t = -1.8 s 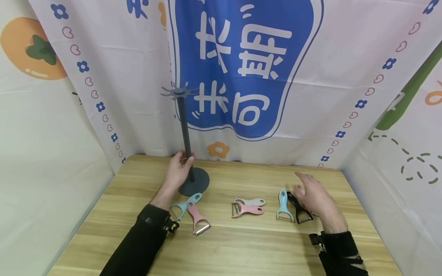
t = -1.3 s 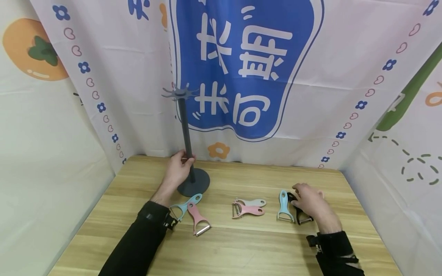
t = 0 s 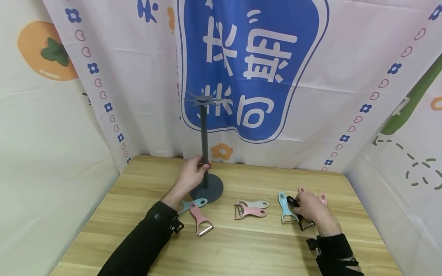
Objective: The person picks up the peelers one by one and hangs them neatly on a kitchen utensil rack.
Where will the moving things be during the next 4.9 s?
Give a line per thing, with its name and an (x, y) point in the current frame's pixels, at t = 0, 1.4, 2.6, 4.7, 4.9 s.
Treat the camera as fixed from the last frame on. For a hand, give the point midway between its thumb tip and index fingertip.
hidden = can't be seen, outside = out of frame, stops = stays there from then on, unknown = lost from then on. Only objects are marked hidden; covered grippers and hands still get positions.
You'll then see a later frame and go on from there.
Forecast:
dark gray utensil rack: (205, 149) (217, 152) (217, 152) hidden (217, 152)
black peeler: (298, 212) (286, 179) (261, 152) (242, 119) (241, 116)
left hand: (204, 164) (214, 169) (214, 169) unknown
right hand: (288, 206) (277, 174) (253, 148) (236, 110) (235, 108)

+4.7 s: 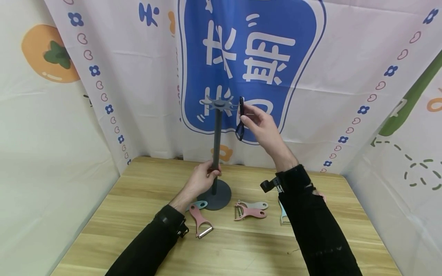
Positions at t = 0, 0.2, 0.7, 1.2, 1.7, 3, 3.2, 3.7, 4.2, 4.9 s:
black peeler: (241, 120) (240, 117) (237, 114) (233, 115) (229, 119) stops
right hand: (236, 112) (235, 110) (232, 106) (229, 107) (225, 112) (223, 113) (223, 113) (225, 114) (233, 121) (247, 135)

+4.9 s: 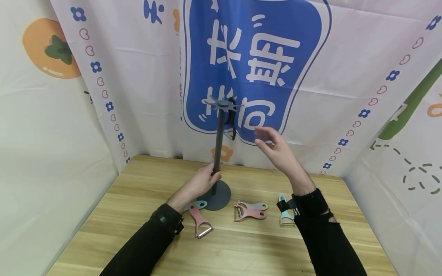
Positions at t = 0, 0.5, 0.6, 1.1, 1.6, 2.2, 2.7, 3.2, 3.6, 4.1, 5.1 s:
right hand: (250, 135) (258, 146) (261, 147) (271, 155) (280, 161) (287, 167) (292, 173) (294, 180) (295, 185) (295, 191) (296, 198)

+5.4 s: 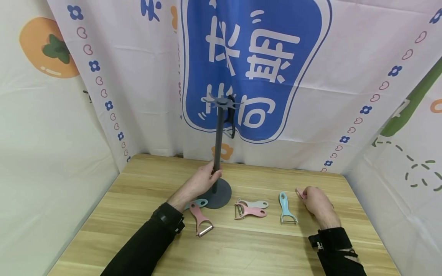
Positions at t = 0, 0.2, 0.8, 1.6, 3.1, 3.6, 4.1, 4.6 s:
pink peeler: (304, 199) (304, 198) (302, 193) (296, 183) (286, 171) (282, 168) (276, 167) (270, 165)
right hand: (297, 196) (296, 194) (294, 189) (286, 178) (281, 169) (277, 167) (271, 166) (265, 164)

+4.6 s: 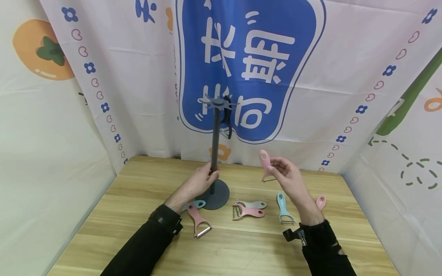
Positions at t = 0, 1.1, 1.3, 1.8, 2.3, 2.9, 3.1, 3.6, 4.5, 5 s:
pink peeler: (267, 165) (255, 154) (253, 150) (250, 142) (249, 134) (247, 123) (247, 119) (246, 116) (241, 118) (239, 118)
right hand: (262, 164) (251, 151) (249, 148) (246, 140) (245, 131) (244, 120) (244, 117) (242, 113) (236, 114) (233, 113)

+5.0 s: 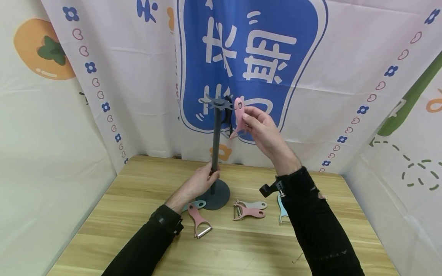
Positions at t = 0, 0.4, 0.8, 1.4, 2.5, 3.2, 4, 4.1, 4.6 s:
right hand: (234, 113) (231, 112) (230, 115) (240, 120) (259, 140) (268, 151) (281, 162) (284, 163) (293, 168)

